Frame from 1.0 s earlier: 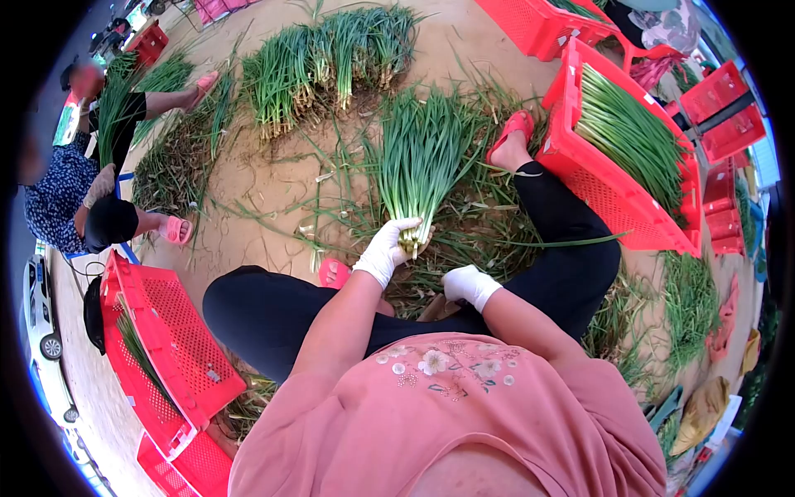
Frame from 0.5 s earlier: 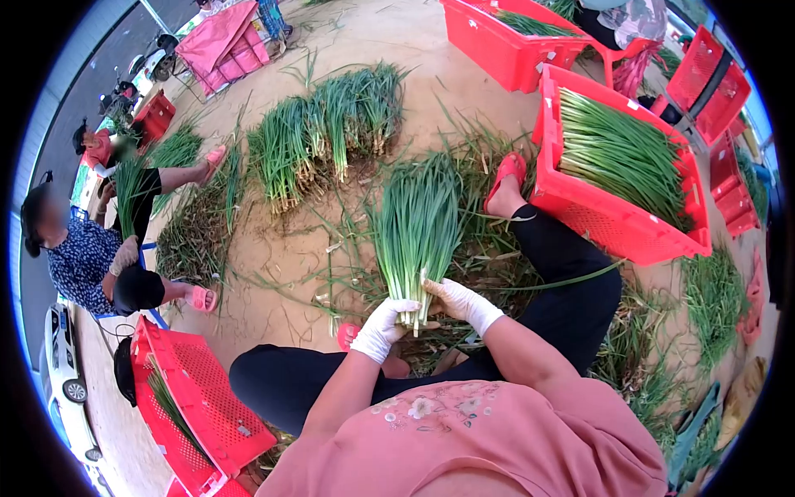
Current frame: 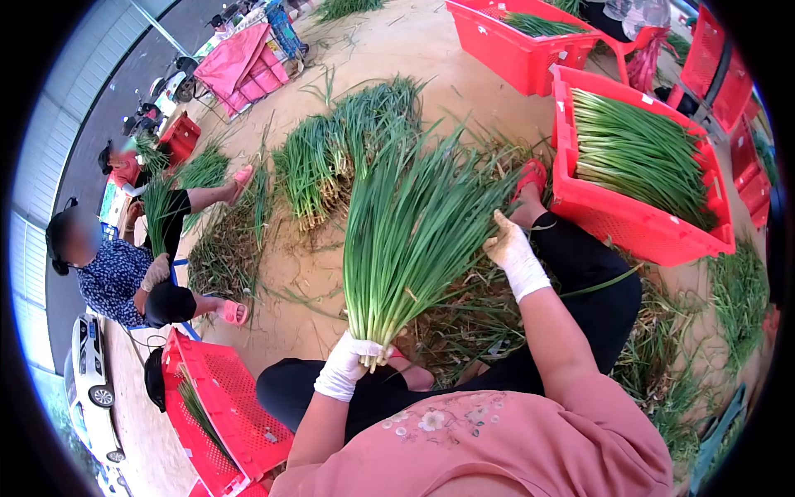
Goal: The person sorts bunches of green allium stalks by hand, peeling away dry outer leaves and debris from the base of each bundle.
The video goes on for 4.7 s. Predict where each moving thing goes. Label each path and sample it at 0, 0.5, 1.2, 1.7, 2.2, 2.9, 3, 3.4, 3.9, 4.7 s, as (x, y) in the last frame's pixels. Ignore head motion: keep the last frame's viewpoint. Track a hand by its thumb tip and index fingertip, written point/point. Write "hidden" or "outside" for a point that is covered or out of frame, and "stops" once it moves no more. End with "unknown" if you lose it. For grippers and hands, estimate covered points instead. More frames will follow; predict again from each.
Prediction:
bunch of trimmed green allium stalks: (400, 242) (363, 242) (382, 225) (427, 225) (366, 305) (378, 342) (376, 341) stops
left hand: (381, 349)/(390, 321) (369, 345)/(370, 320) (376, 337)/(364, 308) (407, 337)/(369, 293) (284, 415)/(270, 380) (284, 443)/(276, 418) (284, 443)/(275, 418) (287, 440)/(275, 414) (283, 435)/(275, 412) (277, 430)/(277, 409)
right hand: (497, 212)/(490, 213) (402, 287)/(413, 274) (404, 282)/(368, 275) (412, 297)/(390, 280) (443, 244)/(425, 239) (450, 217)/(442, 216) (428, 235)/(424, 231) (396, 265)/(398, 259) (419, 214)/(420, 212) (419, 210)/(420, 208)

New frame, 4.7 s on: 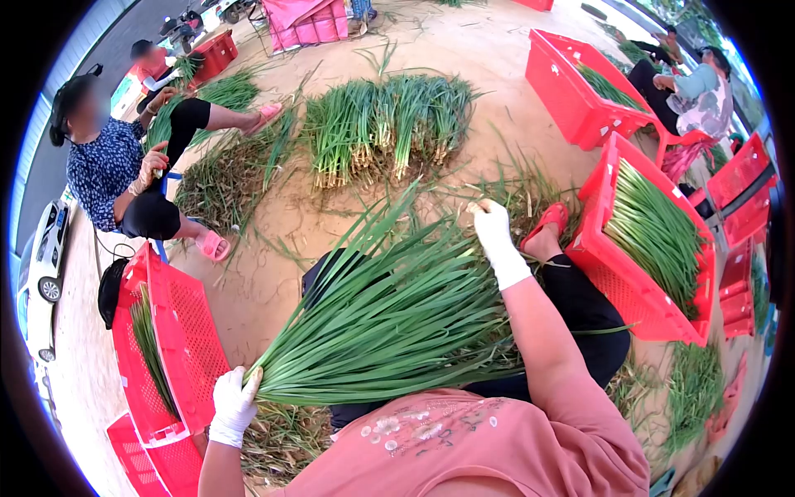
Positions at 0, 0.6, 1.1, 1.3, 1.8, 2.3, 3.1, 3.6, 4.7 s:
right hand: (468, 210)/(468, 209) (464, 205)/(471, 206) (389, 203)/(386, 196) (433, 159)/(429, 164) (428, 176)/(431, 185) (444, 187)/(450, 195) (467, 201)/(466, 207) (457, 221)/(462, 217) (472, 259)/(467, 243)

